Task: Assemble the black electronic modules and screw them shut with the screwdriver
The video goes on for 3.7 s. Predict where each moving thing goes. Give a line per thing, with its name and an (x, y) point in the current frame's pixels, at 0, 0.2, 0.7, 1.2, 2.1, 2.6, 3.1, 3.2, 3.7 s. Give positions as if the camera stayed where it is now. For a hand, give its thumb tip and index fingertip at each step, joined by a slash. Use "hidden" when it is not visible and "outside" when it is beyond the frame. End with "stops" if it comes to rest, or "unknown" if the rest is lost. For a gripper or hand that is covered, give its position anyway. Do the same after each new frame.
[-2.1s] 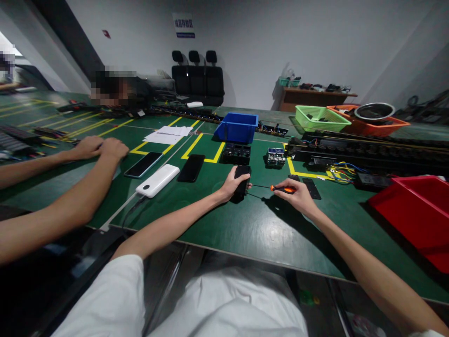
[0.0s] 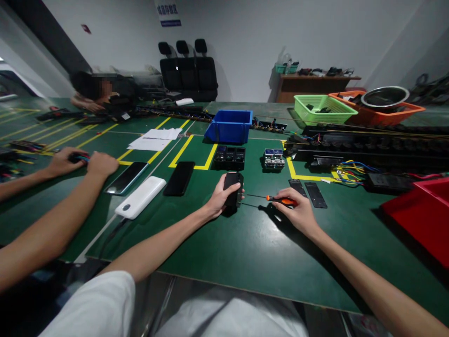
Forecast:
closed black electronic module: (232, 191) (232, 190) (232, 186) (233, 187) (216, 172) (204, 151) (208, 157) stops
left hand: (241, 184)/(236, 176) (242, 183)/(237, 174) (240, 180)/(235, 172) (241, 182)/(235, 172) (223, 165)/(217, 156) (212, 158)/(206, 144) (217, 147)/(213, 146) (216, 144)/(212, 147) (217, 153)/(216, 148)

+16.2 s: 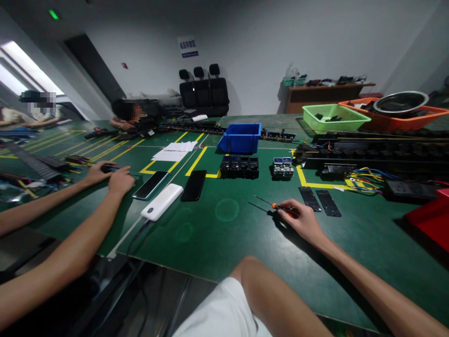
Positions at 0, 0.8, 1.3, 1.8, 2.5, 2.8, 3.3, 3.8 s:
open black module housing: (244, 167) (244, 167) (245, 166) (246, 192) (260, 188) (263, 183) (263, 181) (262, 179)
circuit board with display: (278, 168) (278, 168) (278, 168) (278, 167) (273, 188) (274, 183) (275, 180) (272, 179)
right hand: (280, 211)/(278, 208) (280, 215)/(277, 211) (281, 201)/(279, 197) (284, 181)/(279, 173) (280, 197)/(280, 185) (275, 202)/(278, 176) stops

